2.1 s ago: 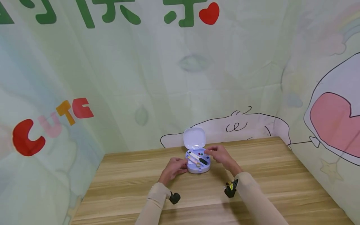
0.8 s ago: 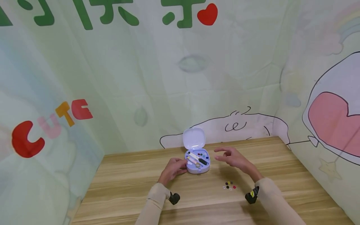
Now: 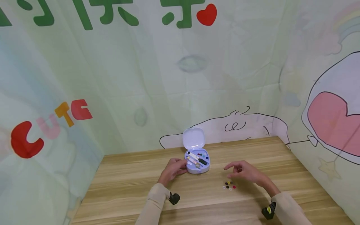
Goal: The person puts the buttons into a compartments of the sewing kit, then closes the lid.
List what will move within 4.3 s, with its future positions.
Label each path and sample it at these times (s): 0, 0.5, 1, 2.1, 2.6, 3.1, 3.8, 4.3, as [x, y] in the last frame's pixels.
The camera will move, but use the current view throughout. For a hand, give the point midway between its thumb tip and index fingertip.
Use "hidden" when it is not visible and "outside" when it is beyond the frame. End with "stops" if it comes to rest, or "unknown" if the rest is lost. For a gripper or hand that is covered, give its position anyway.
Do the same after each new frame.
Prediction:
yellow button: [229, 183] [229, 183] [229, 184] [229, 184] [223, 177] [214, 167] [206, 156] [206, 155]
right hand: [219, 171] [221, 182] [222, 184] [221, 184] [215, 175] [207, 166] [199, 155] [199, 151]

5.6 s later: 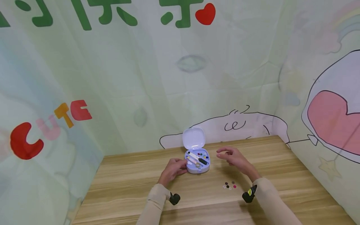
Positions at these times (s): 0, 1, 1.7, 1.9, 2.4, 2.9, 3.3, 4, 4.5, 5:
dark green button: [233, 182] [233, 182] [232, 182] [232, 182] [232, 181] [232, 181] [227, 176] [212, 159] [205, 151] [201, 154]
right hand: [210, 152] [221, 175] [224, 180] [224, 180] [224, 180] [224, 179] [220, 174] [205, 157] [198, 149] [195, 147]

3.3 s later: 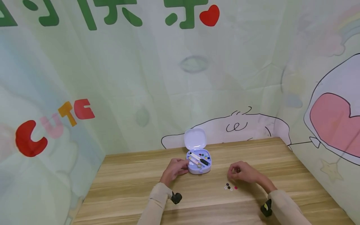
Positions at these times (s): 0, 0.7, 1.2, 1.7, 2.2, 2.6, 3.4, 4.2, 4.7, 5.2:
dark green button: [229, 177] [214, 160] [206, 152] [203, 155] stops
right hand: [222, 175] [207, 158] [200, 150] [197, 147] [199, 144] [205, 149] [219, 170] [227, 186] stops

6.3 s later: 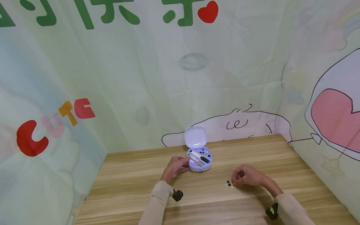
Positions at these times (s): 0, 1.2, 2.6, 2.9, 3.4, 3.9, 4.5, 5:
bright pink button: [233, 182] [220, 166] [207, 150] stops
right hand: [227, 182] [212, 165] [200, 149] [199, 147] [199, 144] [206, 146] [212, 155] [218, 169]

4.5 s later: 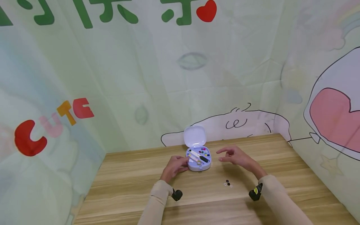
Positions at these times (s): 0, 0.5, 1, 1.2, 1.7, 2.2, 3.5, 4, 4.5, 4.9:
dark brown button: [227, 181] [227, 181] [227, 181] [227, 181] [227, 180] [228, 181] [212, 158] [206, 150] [203, 147] [202, 149]
right hand: [211, 155] [217, 169] [220, 179] [220, 180] [220, 180] [221, 179] [205, 156] [199, 149] [197, 145] [197, 144]

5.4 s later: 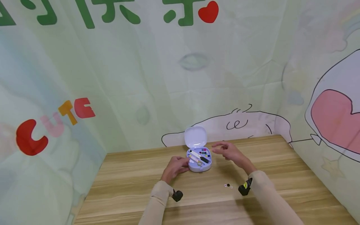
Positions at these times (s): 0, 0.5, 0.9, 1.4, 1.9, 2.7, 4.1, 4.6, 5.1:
pale pink button: [226, 185] [226, 185] [226, 185] [225, 185] [225, 185] [225, 185] [213, 164] [210, 150] [207, 149]
right hand: [205, 148] [210, 159] [214, 171] [217, 183] [218, 184] [218, 184] [205, 161] [202, 149] [200, 147]

